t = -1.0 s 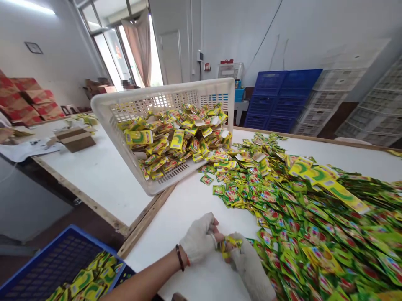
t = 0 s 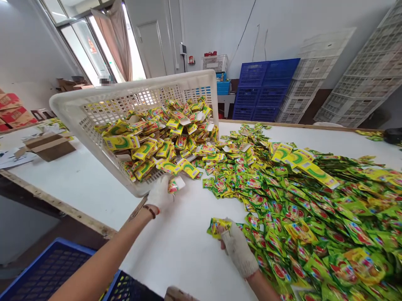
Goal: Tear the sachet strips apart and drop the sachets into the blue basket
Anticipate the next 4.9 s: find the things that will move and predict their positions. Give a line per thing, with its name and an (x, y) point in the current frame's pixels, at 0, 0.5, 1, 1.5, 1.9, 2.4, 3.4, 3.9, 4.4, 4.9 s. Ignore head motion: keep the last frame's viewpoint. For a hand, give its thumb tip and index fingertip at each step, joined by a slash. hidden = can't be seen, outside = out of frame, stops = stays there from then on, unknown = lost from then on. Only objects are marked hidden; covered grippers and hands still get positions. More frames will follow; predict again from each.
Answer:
small yellow-green carton: (175, 185) (202, 237) (211, 245) (211, 258) (212, 277) (215, 284) hidden hidden hidden hidden
bunch of green and yellow sachets: (219, 227) (219, 236) hidden hidden hidden hidden hidden hidden hidden hidden
bunch of green and yellow sachets: hidden hidden hidden hidden hidden hidden hidden hidden (236, 239) (223, 248)
left hand: (172, 194)/(170, 185) (197, 244)/(201, 230) (200, 249)/(207, 233) (212, 245)/(209, 235) (212, 262)/(209, 249) (213, 254)/(211, 258) unknown
right hand: (217, 223)/(220, 229) (216, 232)/(218, 233) (220, 247)/(222, 255) (223, 243)/(220, 239) (223, 259)/(222, 249) (225, 260)/(219, 261) (289, 230)/(288, 222) (302, 229)/(305, 226) (254, 238)/(253, 242) (224, 243)/(224, 239)

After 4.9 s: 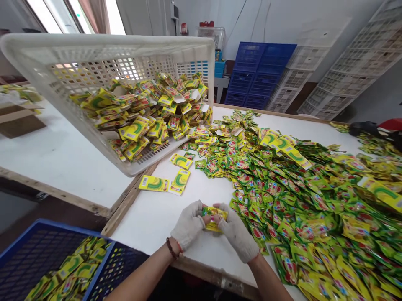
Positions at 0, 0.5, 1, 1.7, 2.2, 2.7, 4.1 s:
small yellow-green carton: (180, 181) (181, 186) (193, 188) (199, 212) (204, 220) (207, 220) (210, 247)
bunch of green and yellow sachets: (214, 218) (216, 211) (221, 205) (220, 215) (214, 218) hidden hidden
left hand: (213, 215)/(209, 213) (179, 182)/(190, 181) (192, 194)/(193, 178) (196, 223)/(199, 211) (200, 228)/(204, 216) (198, 226)/(205, 213) (209, 224)/(205, 232)
right hand: (214, 215)/(214, 211) (215, 208)/(216, 207) (223, 200)/(223, 203) (220, 213)/(221, 217) (219, 215)/(213, 212) (217, 222)/(212, 224) (216, 228)/(213, 232)

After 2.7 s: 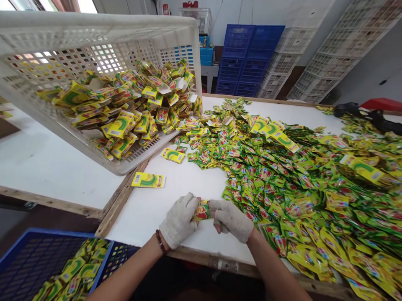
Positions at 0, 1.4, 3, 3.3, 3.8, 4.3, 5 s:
small yellow-green carton: (202, 210) (205, 235) hidden hidden hidden hidden hidden
bunch of green and yellow sachets: hidden hidden hidden hidden (207, 190) (211, 196) (207, 204)
left hand: (194, 216)/(200, 204) (204, 214)/(201, 222) (164, 194)/(168, 193) (206, 162)/(211, 156) (208, 184)/(201, 180) (206, 192)/(198, 192) (146, 184)/(154, 178)
right hand: (212, 211)/(207, 214) (211, 217)/(208, 221) (239, 178)/(235, 178) (230, 180)/(230, 177) (230, 183)/(231, 181) (215, 193)/(215, 196) (208, 198)/(206, 196)

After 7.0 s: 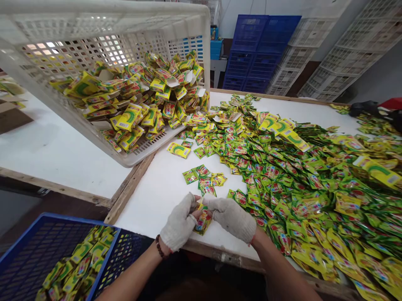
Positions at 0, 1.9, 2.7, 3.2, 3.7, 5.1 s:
small yellow-green carton: (179, 150) (179, 150) (179, 150) (179, 150) (187, 158) (197, 202)
bunch of green and yellow sachets: hidden hidden (200, 195) (206, 191) (213, 182) hidden
left hand: (200, 212)/(201, 202) (120, 201)/(117, 205) (200, 193)/(199, 194) (197, 181)/(195, 179) (193, 163)/(187, 143) (195, 207)/(197, 195)
right hand: (210, 209)/(209, 215) (223, 179)/(221, 174) (206, 195)/(206, 194) (205, 188)/(203, 186) (214, 178)/(209, 175) (212, 199)/(206, 198)

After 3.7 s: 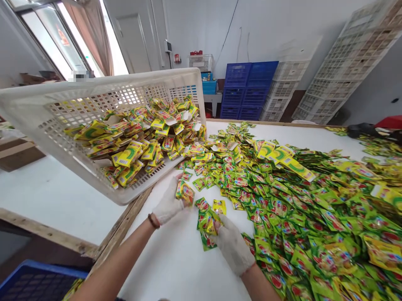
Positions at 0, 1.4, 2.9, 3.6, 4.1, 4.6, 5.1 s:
small yellow-green carton: (185, 193) (197, 249) outside hidden hidden hidden hidden
left hand: (191, 200)/(184, 177) (194, 258)/(196, 240) (202, 275)/(197, 282) (117, 261)/(109, 263) (200, 208)/(201, 205) (204, 233)/(206, 221) (153, 172)/(152, 163)
right hand: (213, 219)/(209, 215) (211, 249)/(206, 246) (215, 279)/(216, 275) (224, 217)/(219, 215) (222, 217)/(224, 213) (213, 230)/(213, 227) (200, 236)/(203, 228)

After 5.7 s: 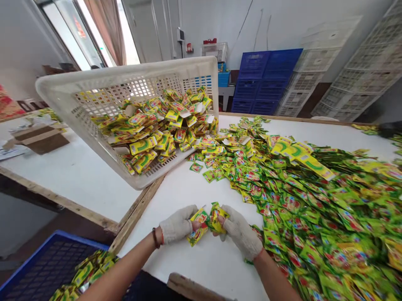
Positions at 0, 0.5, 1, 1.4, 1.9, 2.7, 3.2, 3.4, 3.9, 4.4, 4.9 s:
small yellow-green carton: (199, 226) (198, 232) (204, 237) (206, 241) (212, 245) (208, 269) (210, 270) (209, 269) (203, 259) hidden hidden
bunch of green and yellow sachets: (218, 219) (221, 226) (220, 231) (220, 236) hidden hidden hidden hidden hidden hidden hidden
loose heap of green and yellow sachets: hidden hidden hidden hidden hidden hidden hidden hidden (320, 288) (320, 288) (253, 240)
left hand: (203, 228)/(201, 220) (188, 240)/(194, 224) (194, 244)/(202, 229) (194, 246)/(205, 230) (199, 249)/(209, 233) (208, 253)/(203, 240) (209, 243)/(207, 245) (210, 239)/(203, 248) (196, 250)/(201, 247) (188, 224)/(190, 227) (242, 243)/(239, 215)
right hand: (217, 215)/(216, 216) (220, 221)/(221, 220) (218, 228)/(215, 223) (220, 235)/(216, 230) (215, 258)/(215, 260) (218, 251)/(215, 246) (218, 248)/(215, 252) (217, 245)/(214, 247) (215, 257)/(209, 245) (334, 265)/(327, 264) (266, 237)/(278, 222)

